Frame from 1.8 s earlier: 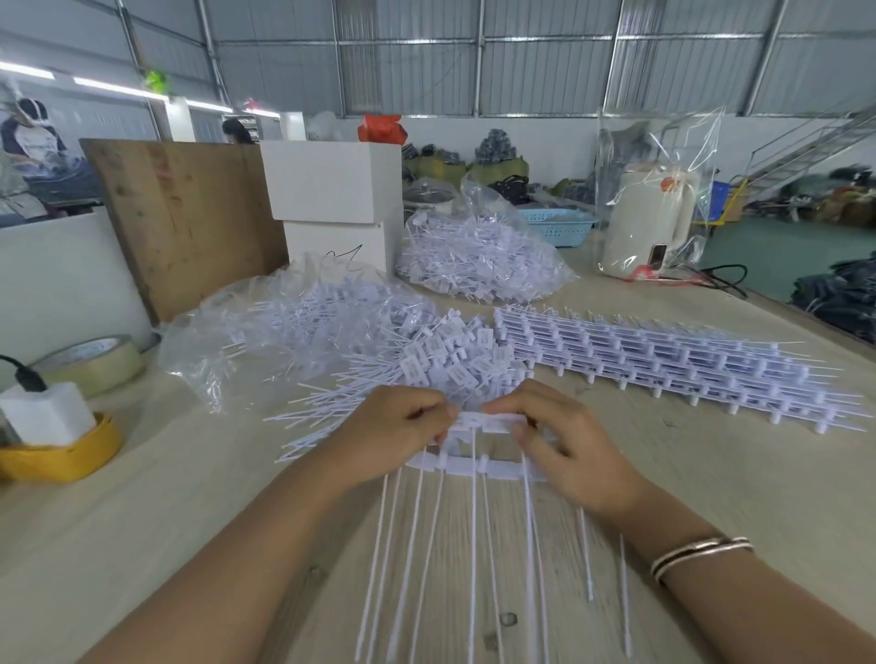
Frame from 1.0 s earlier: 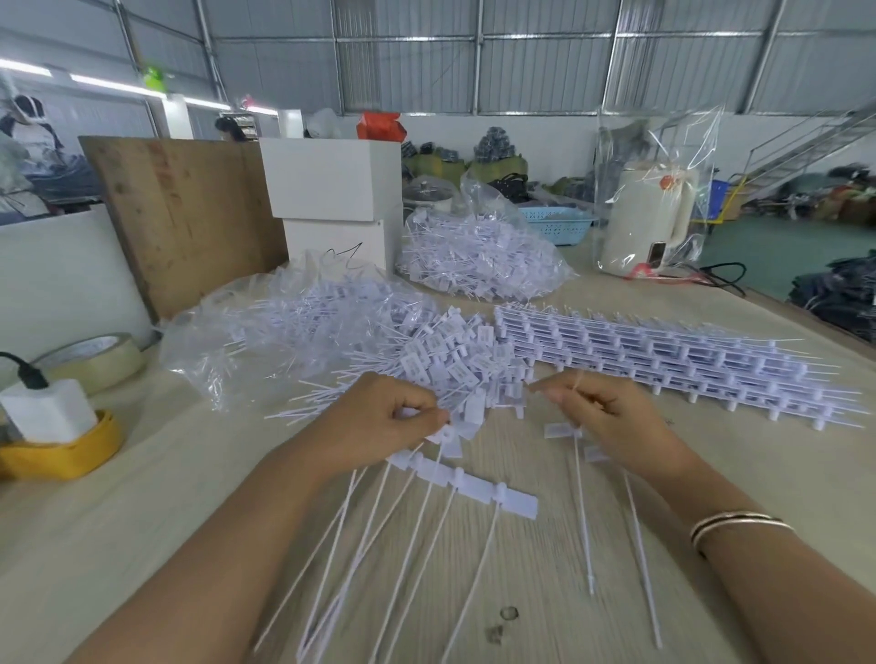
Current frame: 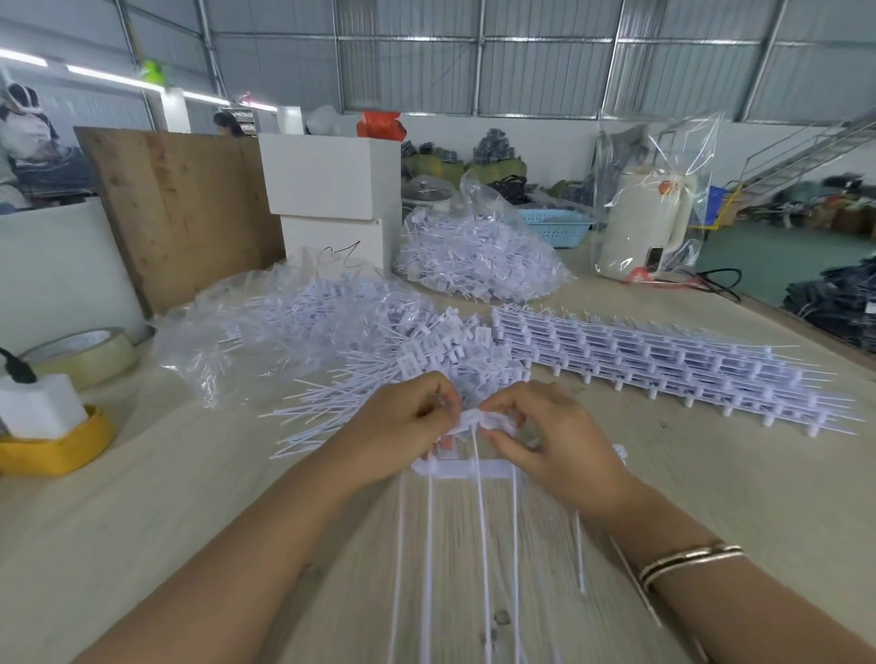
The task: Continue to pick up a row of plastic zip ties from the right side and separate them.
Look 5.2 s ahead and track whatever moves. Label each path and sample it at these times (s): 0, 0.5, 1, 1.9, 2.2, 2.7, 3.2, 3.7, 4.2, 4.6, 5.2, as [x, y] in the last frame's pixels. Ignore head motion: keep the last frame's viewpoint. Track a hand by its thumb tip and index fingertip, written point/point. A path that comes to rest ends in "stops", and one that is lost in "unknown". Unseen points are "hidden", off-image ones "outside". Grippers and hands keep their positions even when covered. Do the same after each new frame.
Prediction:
white zip tie strip: [458, 449] [448, 454] [432, 464] [460, 451] [465, 442] [456, 452] [470, 444] [478, 436] [481, 446] [466, 439] [476, 436]
single white zip tie: hidden [534, 491] [551, 479] [555, 531] [555, 531] hidden hidden hidden hidden hidden hidden
left hand: [460, 406]/[461, 420] [469, 430]/[459, 451] [460, 433]/[444, 450] [468, 423]/[453, 444] [476, 425]/[469, 435] [451, 411]/[466, 429] [466, 410]/[484, 381] [462, 392]/[478, 405] [479, 409]/[470, 428] [463, 395]/[459, 414] [487, 397]/[483, 411]
right hand: [485, 429]/[483, 411] [478, 437]/[478, 441] [512, 444]/[511, 431] [467, 452]/[470, 425] [488, 423]/[488, 433] [519, 425]/[520, 416] [473, 443]/[470, 398] [494, 419]/[483, 396] [492, 416]/[485, 405] [531, 390]/[523, 379] [489, 418]/[477, 383]

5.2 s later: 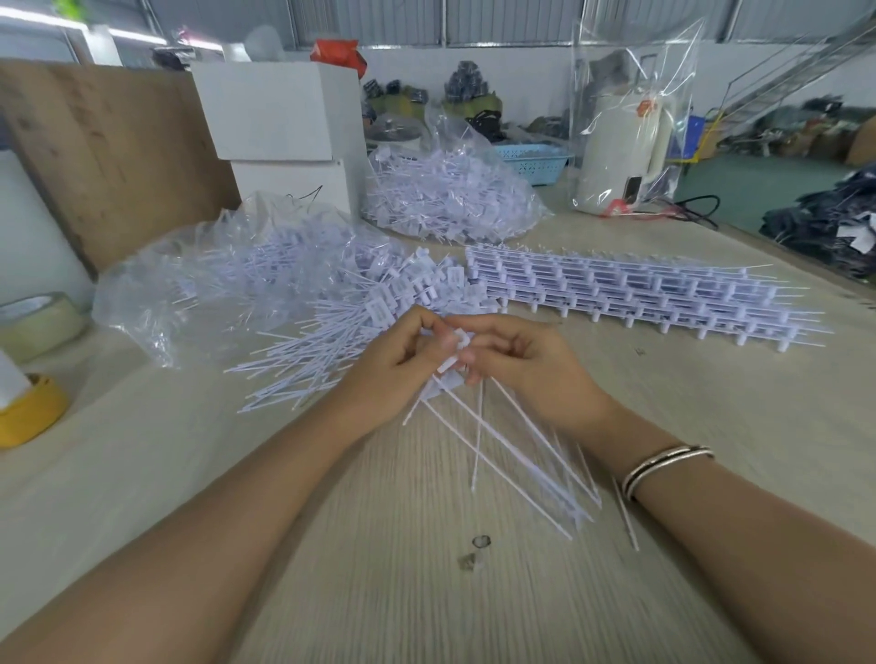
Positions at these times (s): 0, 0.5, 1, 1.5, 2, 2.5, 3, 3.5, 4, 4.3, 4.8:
white zip tie strip: [446, 372] [448, 359] [433, 372] [410, 366] [428, 359] [448, 351] [435, 354] [425, 347] [418, 361] [445, 366] [456, 350]
single white zip tie: hidden hidden [527, 385] [523, 408] hidden hidden hidden hidden hidden hidden hidden
single white zip tie: hidden hidden hidden hidden hidden hidden hidden [551, 376] [518, 413] hidden hidden
left hand: [455, 331]/[452, 347] [440, 328]/[428, 374] [443, 343]/[433, 381] [415, 307]/[407, 341] [440, 329]/[436, 353] [442, 338]/[447, 356] [450, 348]/[453, 352] [448, 342]/[450, 344] [432, 351]/[449, 334] [438, 353]/[460, 333] [439, 339]/[436, 362]
right hand: [459, 354]/[445, 319] [453, 371]/[460, 339] [472, 337]/[466, 354] [474, 367]/[465, 341] [471, 349]/[455, 325] [464, 352]/[455, 330] [456, 356]/[453, 355] [490, 318]/[475, 334] [474, 358]/[478, 351] [456, 384]/[443, 353] [462, 357]/[465, 339]

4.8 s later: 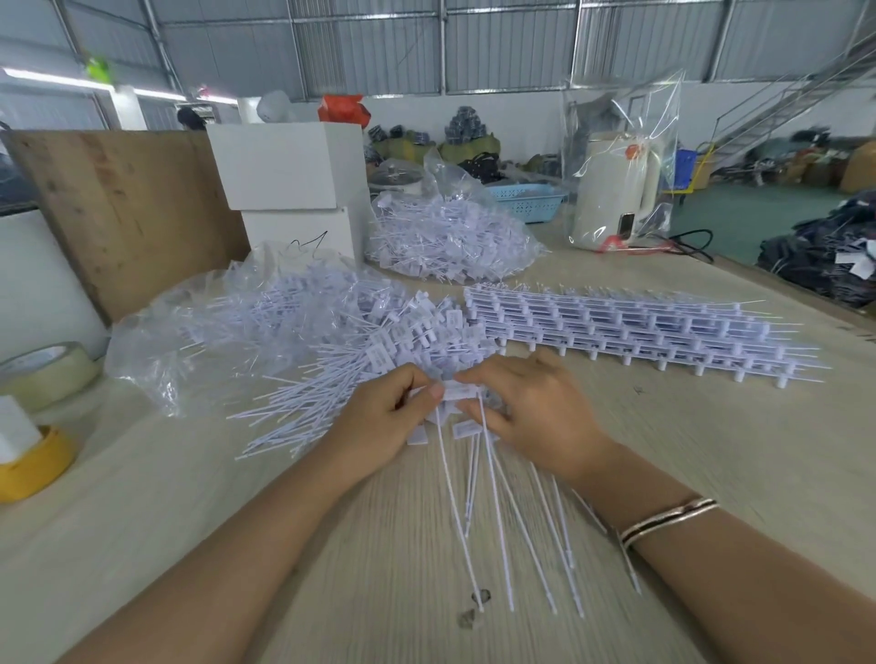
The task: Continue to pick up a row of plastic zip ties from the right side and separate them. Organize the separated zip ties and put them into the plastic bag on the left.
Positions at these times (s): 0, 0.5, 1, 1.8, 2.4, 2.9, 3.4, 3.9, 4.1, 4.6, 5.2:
white zip tie strip: [454, 394] [427, 396] hidden hidden hidden hidden hidden hidden hidden hidden hidden
bunch of loose white zip ties: [534, 500] [534, 500] [534, 500] [541, 470] [491, 423] [435, 319] [426, 354] [422, 364] [421, 356] [425, 353] hidden
single white zip tie: hidden [502, 382] [539, 367] hidden hidden hidden hidden hidden hidden hidden hidden
left hand: [438, 384]/[435, 407] [447, 380]/[445, 396] [415, 359]/[420, 373] [482, 410]/[438, 455] [463, 441]/[457, 420] [390, 325]/[397, 293] [428, 397]/[406, 318] [418, 430]/[421, 350] [411, 377]/[395, 315] [436, 339]/[397, 291] [514, 333]/[524, 332]
right hand: [461, 402]/[464, 383] [460, 387]/[458, 398] [505, 367]/[493, 363] [563, 360]/[558, 357] [539, 420]/[510, 440] [577, 359]/[546, 371] [559, 368]/[531, 383] [550, 374]/[522, 392] [548, 376]/[520, 394] stops

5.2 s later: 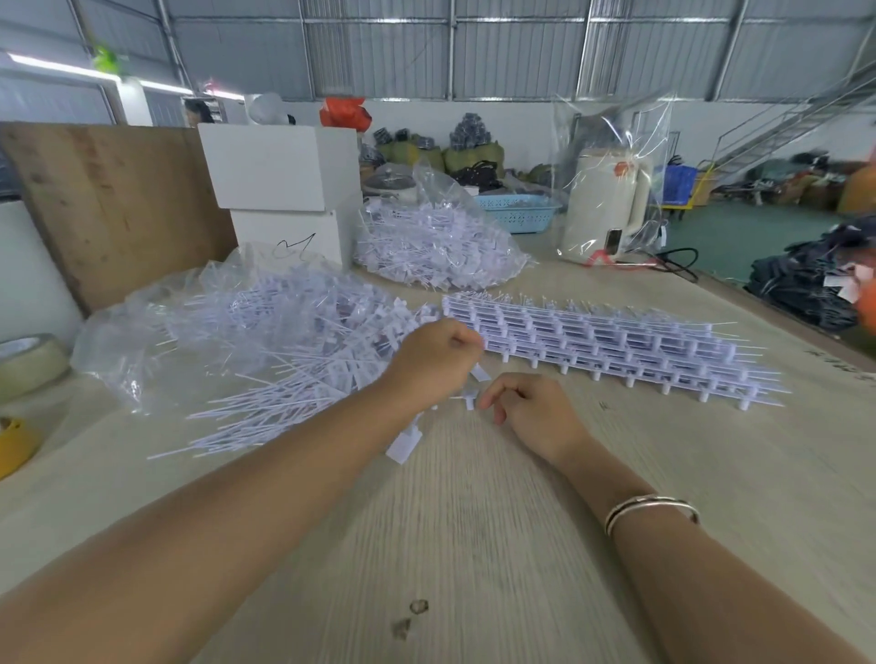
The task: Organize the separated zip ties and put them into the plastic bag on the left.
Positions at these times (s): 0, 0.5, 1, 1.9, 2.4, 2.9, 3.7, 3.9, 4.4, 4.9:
long white zip tie strip: hidden hidden [587, 310] [571, 311] [539, 276] [459, 329] [304, 467] [308, 457] [362, 447] [264, 456]
left hand: [479, 345]/[488, 344] [516, 309]/[532, 299] [516, 296]/[532, 294] [533, 343]/[543, 325] [525, 257]/[533, 265] [407, 272]/[434, 264] [429, 419]/[425, 441] [412, 419]/[453, 424] [458, 357]/[446, 378] [422, 402]/[415, 428]
right hand: [509, 394]/[480, 408] [519, 392]/[505, 398] [510, 394]/[484, 401] [516, 386]/[489, 394] [515, 383]/[486, 394] [521, 380]/[494, 398] [492, 368]/[454, 381] [497, 379]/[480, 386] [501, 353]/[470, 359] [456, 430]/[436, 389]

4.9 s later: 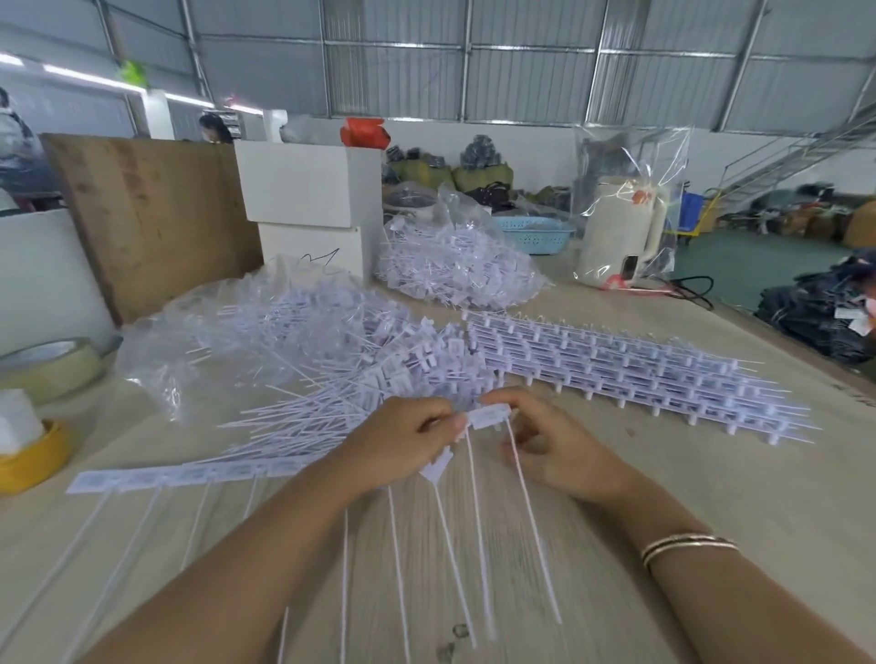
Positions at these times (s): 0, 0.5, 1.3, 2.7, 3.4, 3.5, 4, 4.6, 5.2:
long white zip tie strip: [308, 465] [303, 465] [284, 463] [308, 459] [299, 461] [300, 460] [300, 460] [331, 429] [337, 436]
single white zip tie: hidden [516, 409] [513, 513] [531, 523] [531, 523] [531, 523] [531, 523] [531, 523] hidden
single white zip tie: hidden hidden hidden [529, 411] [509, 473] [503, 479] [520, 522] [520, 522] hidden
left hand: [462, 419]/[454, 444] [476, 439]/[457, 451] [426, 417]/[462, 392] [473, 439]/[455, 443] [459, 423]/[454, 437] [444, 427]/[460, 435] [437, 432]/[468, 410] [456, 397]/[477, 388] [459, 424]/[465, 409]
right hand: [494, 447]/[478, 406] [490, 427]/[490, 443] [514, 448]/[473, 447] [487, 421]/[482, 439] [496, 429]/[478, 406] [496, 436]/[471, 421] [525, 438]/[473, 428] [488, 422]/[487, 405] [522, 434]/[484, 409]

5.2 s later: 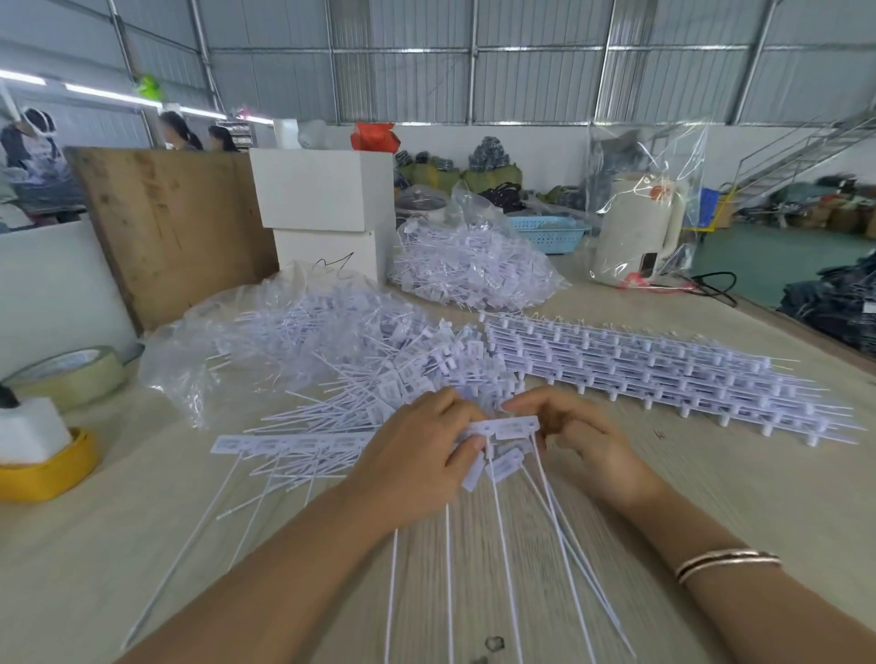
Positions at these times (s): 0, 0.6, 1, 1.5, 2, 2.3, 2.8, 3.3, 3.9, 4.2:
long white zip tie strip: [359, 441] [350, 441] [348, 442] [343, 441] [351, 444] [350, 444] [346, 426] [346, 431] [376, 426] [465, 424]
single white zip tie: hidden [515, 439] [599, 386] [554, 536] hidden hidden hidden hidden hidden hidden
single white zip tie: hidden hidden hidden hidden hidden hidden [552, 407] [548, 450] hidden hidden
left hand: [483, 428]/[488, 412] [485, 444]/[489, 431] [481, 445]/[490, 429] [459, 433]/[466, 417] [471, 418]/[479, 403] [472, 425]/[469, 419] [461, 417]/[465, 400] [474, 427]/[483, 388] [493, 435]/[485, 419] [473, 429]/[476, 406]
right hand: [549, 437]/[508, 412] [501, 438]/[495, 441] [574, 379]/[561, 396] [540, 433]/[504, 445] [521, 420]/[498, 399] [503, 431]/[497, 413] [532, 404]/[520, 409] [566, 436]/[509, 427] [516, 426]/[496, 411] [508, 431]/[494, 395]

